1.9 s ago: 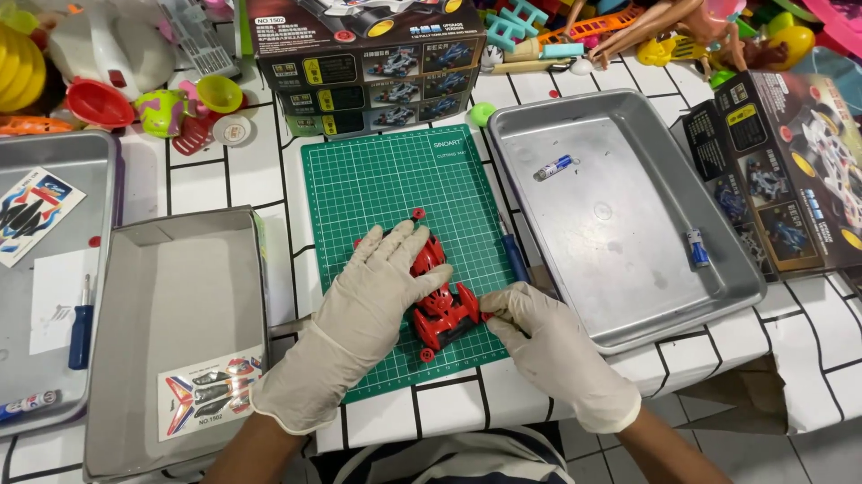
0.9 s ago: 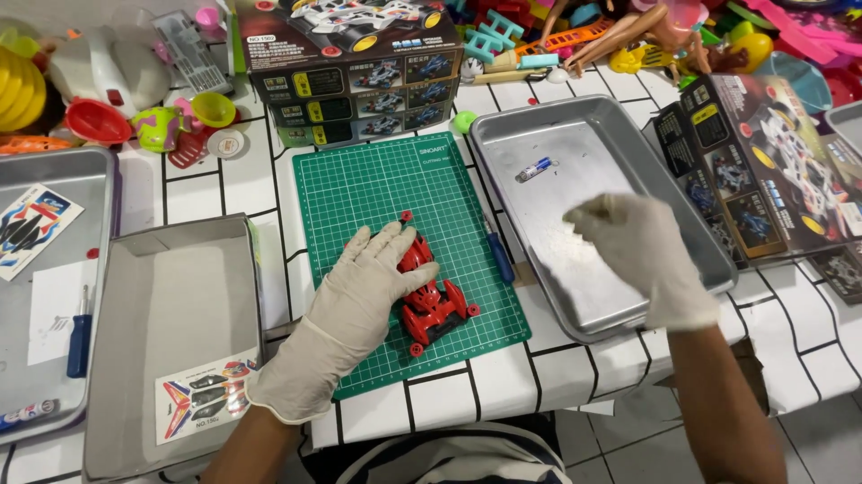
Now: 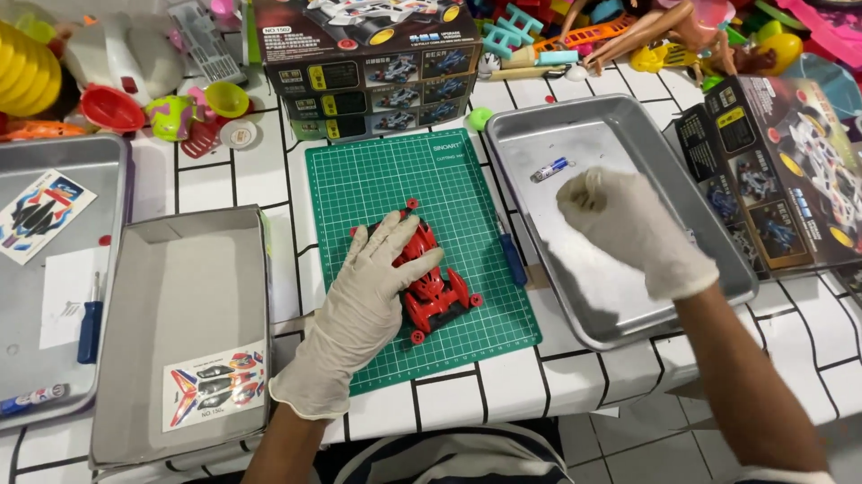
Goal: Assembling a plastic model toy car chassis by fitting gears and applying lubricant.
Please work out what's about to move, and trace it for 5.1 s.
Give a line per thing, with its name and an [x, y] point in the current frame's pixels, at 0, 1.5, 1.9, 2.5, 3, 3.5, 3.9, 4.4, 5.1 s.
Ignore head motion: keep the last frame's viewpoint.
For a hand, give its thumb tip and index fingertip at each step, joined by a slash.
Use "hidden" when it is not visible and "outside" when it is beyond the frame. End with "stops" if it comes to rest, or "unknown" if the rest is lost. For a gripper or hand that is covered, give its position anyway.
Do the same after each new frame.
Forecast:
right hand: [559, 211]/[557, 205] [472, 300]/[491, 303] [482, 304]/[487, 305] [475, 307]/[474, 304] [477, 309]/[472, 305] [478, 308]/[471, 301] [478, 302]/[461, 292] [475, 303]/[453, 295] [472, 306]/[461, 300]

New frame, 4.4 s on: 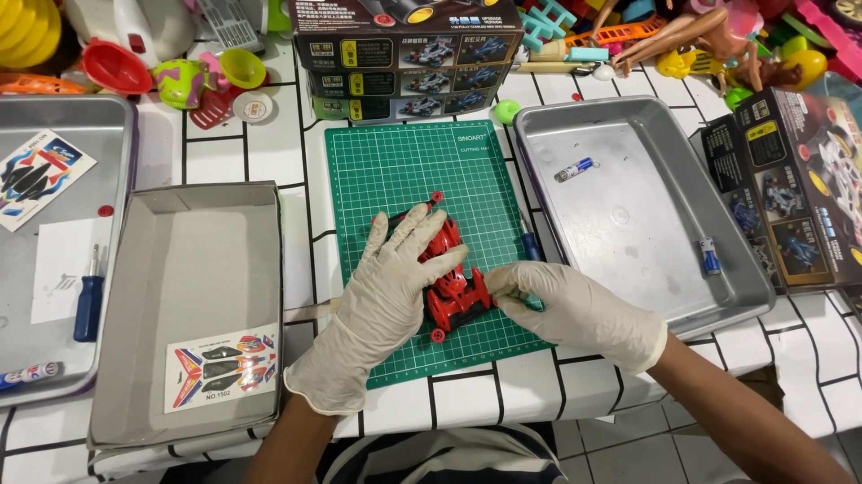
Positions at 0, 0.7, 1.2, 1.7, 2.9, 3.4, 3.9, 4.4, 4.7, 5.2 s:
left hand: [419, 276]/[470, 246] [422, 275]/[471, 245] [418, 276]/[471, 246] [418, 278]/[470, 246] [416, 278]/[471, 247] [413, 281]/[467, 244] [421, 283]/[455, 231] [439, 293]/[446, 243] stops
right hand: [502, 303]/[481, 293] [497, 305]/[487, 299] [503, 304]/[493, 297] [502, 305]/[487, 296] [503, 303]/[502, 304] [595, 177]/[600, 163] [626, 158]/[624, 148] [523, 284]/[519, 273] [518, 292]/[510, 282] [517, 297]/[512, 289]

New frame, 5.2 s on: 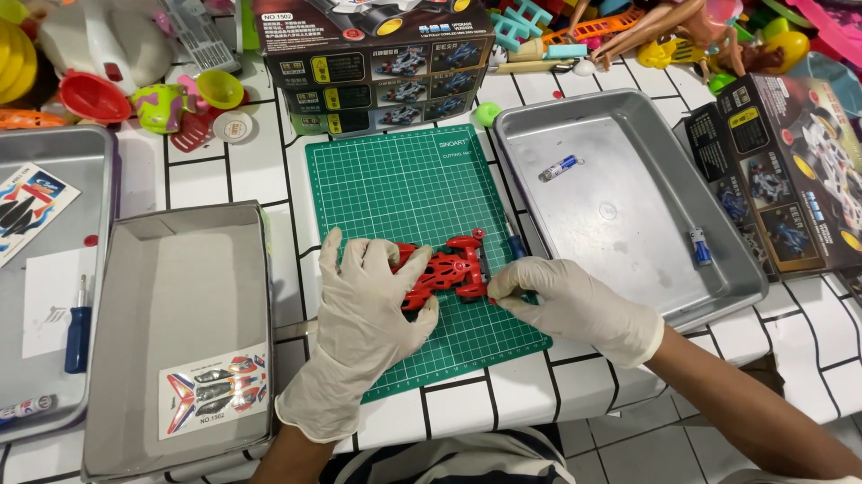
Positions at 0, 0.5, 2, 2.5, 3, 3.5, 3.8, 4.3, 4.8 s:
gray metal tray: [628, 214] [628, 214] [628, 214] [628, 214] [628, 214] [628, 214] [628, 214] [614, 255] [613, 249]
left hand: [424, 303]/[426, 251] [425, 303]/[426, 251] [426, 303]/[425, 252] [426, 303]/[426, 253] [425, 302]/[426, 252] [427, 302]/[427, 252] [426, 302]/[427, 250] [435, 296]/[432, 244] [411, 285]/[409, 235]
right hand: [500, 303]/[494, 295] [500, 303]/[492, 296] [501, 307]/[494, 308] [492, 304]/[483, 297] [500, 304]/[491, 292] [492, 307]/[492, 304] [494, 305]/[489, 293] [554, 377]/[575, 338] [601, 387]/[572, 353]

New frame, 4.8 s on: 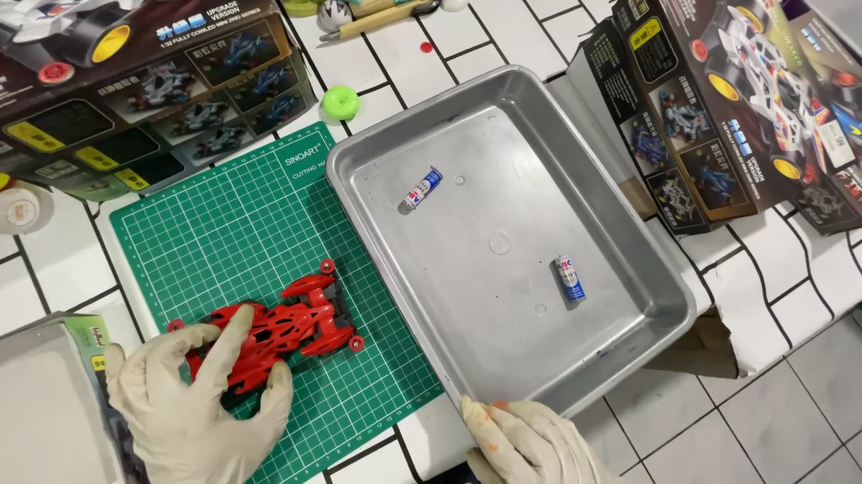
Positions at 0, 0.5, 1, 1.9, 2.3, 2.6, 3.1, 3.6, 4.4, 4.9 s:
red toy car chassis: [267, 339] [269, 334] [256, 344] [289, 346] [307, 364] [287, 397] [284, 401] [269, 422] stops
gray metal tray: [508, 249] [519, 266] stops
left hand: [274, 364]/[245, 313] [274, 364]/[246, 312] [267, 366]/[233, 317] [327, 333]/[201, 311] [333, 390]/[267, 288] [318, 420]/[244, 297] [315, 400]/[259, 364] [292, 417]/[250, 398] [293, 408]/[253, 390] [294, 409]/[252, 395]
right hand: [510, 431]/[469, 404] [478, 205]/[448, 187] [449, 166]/[442, 163] [415, 194]/[413, 185] [415, 202]/[412, 186] [413, 188]/[419, 183] [366, 262]/[356, 255] [320, 297]/[312, 290] [320, 303]/[312, 298] [322, 301]/[318, 299]

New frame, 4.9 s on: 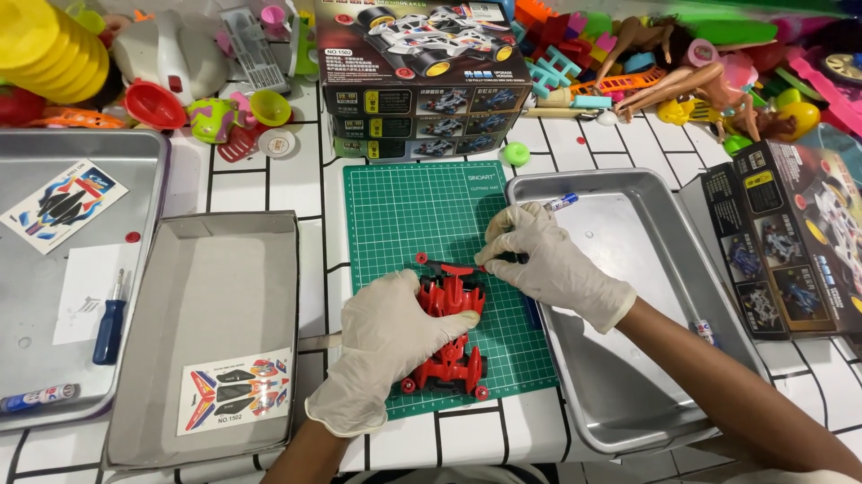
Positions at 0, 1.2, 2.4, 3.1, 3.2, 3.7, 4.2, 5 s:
red toy car chassis: [447, 325] [447, 329] [447, 329] [452, 331] [455, 332] [472, 328] [443, 310] [426, 309]
left hand: [479, 319]/[427, 309] [477, 325]/[427, 314] [478, 324]/[428, 313] [486, 326]/[430, 317] [494, 329]/[431, 316] [511, 336]/[449, 349] [457, 340]/[438, 305] [428, 350]/[421, 291]
right hand: [489, 267]/[487, 265] [481, 270]/[494, 263] [488, 268]/[501, 261] [483, 264]/[499, 259] [486, 259]/[496, 246] [591, 243]/[588, 260] [558, 240]/[553, 233] [496, 251]/[498, 245]

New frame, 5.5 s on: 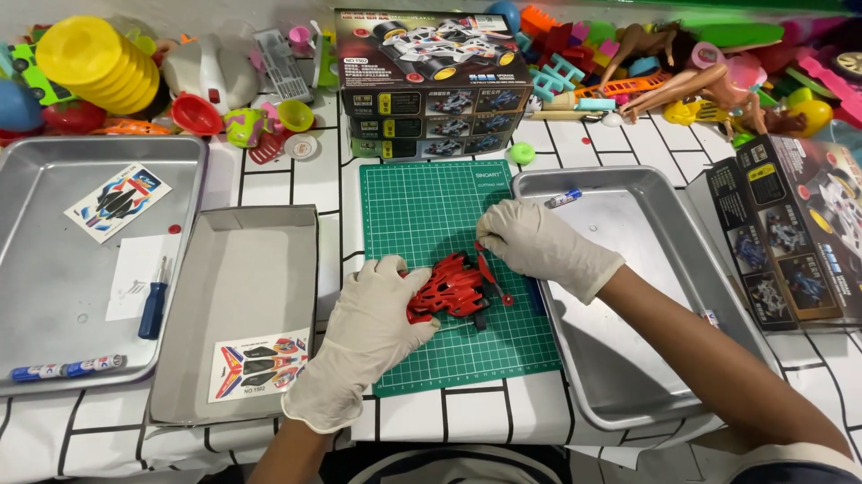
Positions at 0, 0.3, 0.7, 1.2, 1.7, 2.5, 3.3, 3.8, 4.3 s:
left hand: [431, 325]/[428, 278] [431, 325]/[427, 277] [429, 326]/[427, 276] [430, 326]/[428, 278] [430, 327]/[428, 278] [429, 326]/[428, 279] [429, 328]/[428, 278] [430, 328]/[429, 277] [438, 301]/[422, 260]

